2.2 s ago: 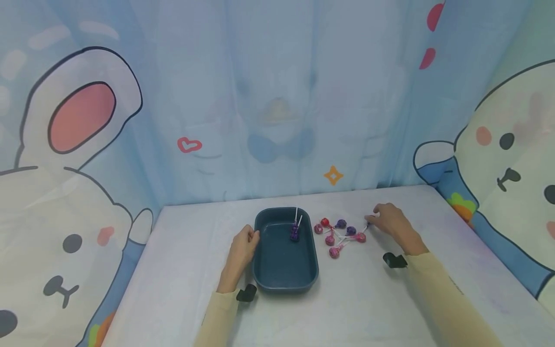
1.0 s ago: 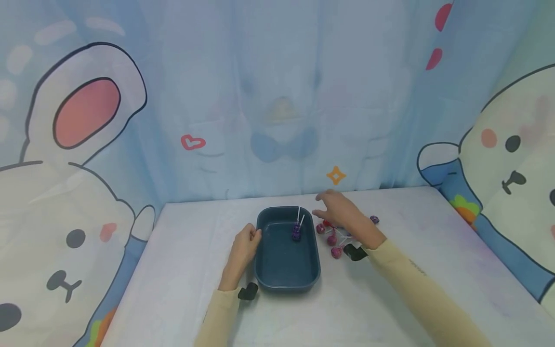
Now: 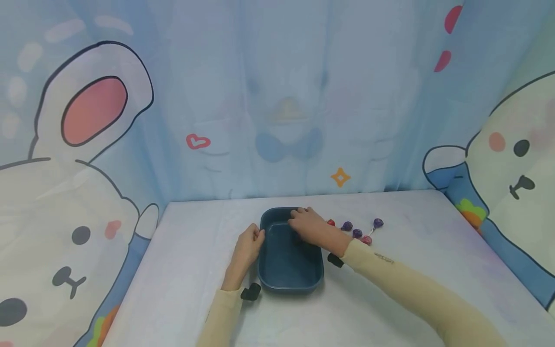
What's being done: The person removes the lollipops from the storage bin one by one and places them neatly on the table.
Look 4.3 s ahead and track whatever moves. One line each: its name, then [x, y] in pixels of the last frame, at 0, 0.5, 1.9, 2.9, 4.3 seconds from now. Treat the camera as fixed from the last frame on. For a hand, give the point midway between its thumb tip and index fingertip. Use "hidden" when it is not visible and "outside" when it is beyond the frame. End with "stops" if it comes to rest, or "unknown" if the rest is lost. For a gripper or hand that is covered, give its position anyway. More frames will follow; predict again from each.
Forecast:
right hand: [309, 227] [311, 227] [315, 232] [309, 235] [352, 219]

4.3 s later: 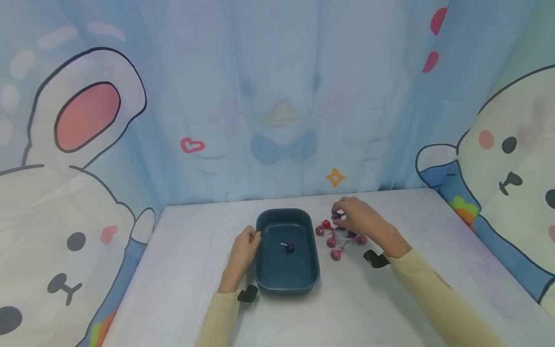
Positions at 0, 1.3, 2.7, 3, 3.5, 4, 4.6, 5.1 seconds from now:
purple lollipop: [336, 216] [356, 220] hidden [359, 223] stops
right hand: [346, 218] [366, 222] [335, 212] [324, 217] [307, 234] [302, 243] [304, 247] [303, 240]

